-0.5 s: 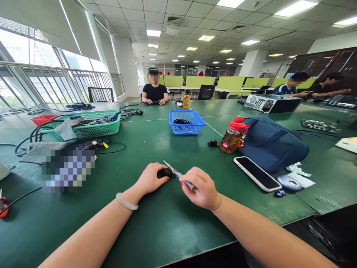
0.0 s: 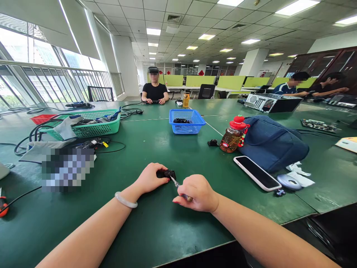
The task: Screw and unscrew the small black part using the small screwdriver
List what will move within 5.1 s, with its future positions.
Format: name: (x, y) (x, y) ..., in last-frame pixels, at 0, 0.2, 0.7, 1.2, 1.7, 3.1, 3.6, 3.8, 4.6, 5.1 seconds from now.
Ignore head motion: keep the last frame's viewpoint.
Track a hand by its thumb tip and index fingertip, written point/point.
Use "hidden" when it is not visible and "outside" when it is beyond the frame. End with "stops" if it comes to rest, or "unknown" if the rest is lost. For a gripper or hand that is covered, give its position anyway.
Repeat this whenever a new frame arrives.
small silver screwdriver: (180, 189) (177, 187) (178, 187) (178, 188) (176, 184) (180, 173) stops
black plastic mount base: (163, 173) (162, 174) (162, 174) (162, 173) (162, 171) (154, 165) hidden hidden hidden (108, 153)
left hand: (168, 179)/(169, 173) (167, 179)/(168, 173) (169, 178)/(168, 174) (168, 177)/(168, 174) (169, 173)/(166, 176) (158, 165)/(157, 159) (160, 168)/(165, 164) (136, 161)/(140, 155) (114, 158)/(116, 154) (111, 154)/(113, 151)
right hand: (174, 198)/(181, 196) (176, 192)/(179, 194) (174, 195)/(181, 195) (173, 193)/(179, 195) (171, 189)/(179, 192) (175, 186)/(178, 178) (177, 183)/(178, 177) stops

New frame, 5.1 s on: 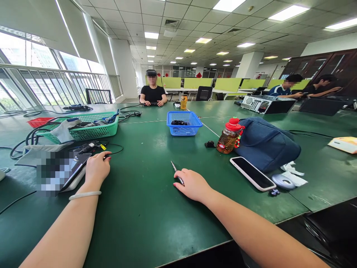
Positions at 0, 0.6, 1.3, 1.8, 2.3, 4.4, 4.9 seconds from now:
black plastic mount base: (106, 156) (102, 164) (102, 165) (102, 165) (104, 167) hidden (105, 167)
left hand: (109, 157)/(111, 154) (100, 161)/(104, 157) (102, 164)/(104, 161) stops

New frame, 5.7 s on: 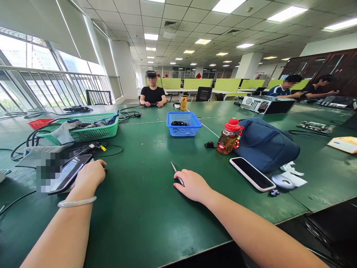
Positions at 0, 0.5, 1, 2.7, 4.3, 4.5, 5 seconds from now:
left hand: (101, 170)/(106, 166) (100, 171)/(106, 165) (101, 167)/(104, 164) (103, 161)/(98, 164) (92, 173)/(97, 167) (94, 173)/(99, 167) (92, 165)/(93, 157)

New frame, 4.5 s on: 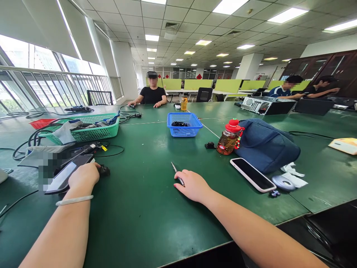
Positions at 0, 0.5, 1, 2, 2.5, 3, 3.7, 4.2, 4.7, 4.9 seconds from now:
small silver screwdriver: (178, 174) (178, 174) (178, 174) (178, 174) (178, 174) (178, 174) (182, 170) (177, 188) (174, 190) (173, 185)
black plastic mount base: (103, 170) (105, 170) (106, 166) (104, 166) (104, 165) (106, 167) (162, 174) (160, 174) stops
left hand: (95, 173)/(100, 167) (94, 164)/(94, 157) (108, 168)/(102, 161) (101, 172)/(100, 161) (102, 172)/(97, 159) (105, 168)/(102, 161) (163, 178)/(164, 164) (164, 177)/(162, 172) (165, 177)/(160, 178) (165, 178)/(160, 179)
right hand: (176, 185)/(175, 180) (175, 184)/(176, 180) (175, 185)/(175, 180) (175, 184)/(175, 180) (176, 185)/(175, 180) (176, 185)/(175, 180) (176, 174)/(177, 174) (174, 190)/(175, 194) (169, 194)/(173, 197) (168, 191)/(172, 193)

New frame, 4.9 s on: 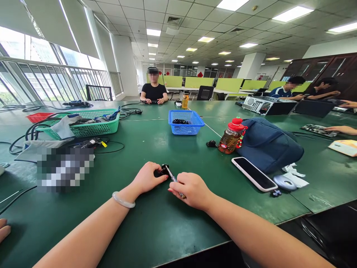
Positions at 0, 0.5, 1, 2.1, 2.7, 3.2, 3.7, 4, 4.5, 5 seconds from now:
small silver screwdriver: (175, 182) (185, 173) (183, 172) (182, 179) stops
black plastic mount base: (160, 172) (158, 177) (151, 170) hidden hidden hidden (107, 158) stops
left hand: (168, 175)/(162, 176) (163, 184)/(165, 166) (155, 173)/(153, 161) (168, 177)/(172, 160) (166, 181)/(173, 169) (111, 160)/(110, 153) (99, 164)/(105, 152) (100, 157)/(101, 145) (104, 149)/(107, 150) (103, 148)/(104, 146)
right hand: (171, 188)/(174, 190) (181, 170)/(180, 177) (171, 182)/(179, 178) (168, 162)/(165, 165) (176, 153)/(173, 161) stops

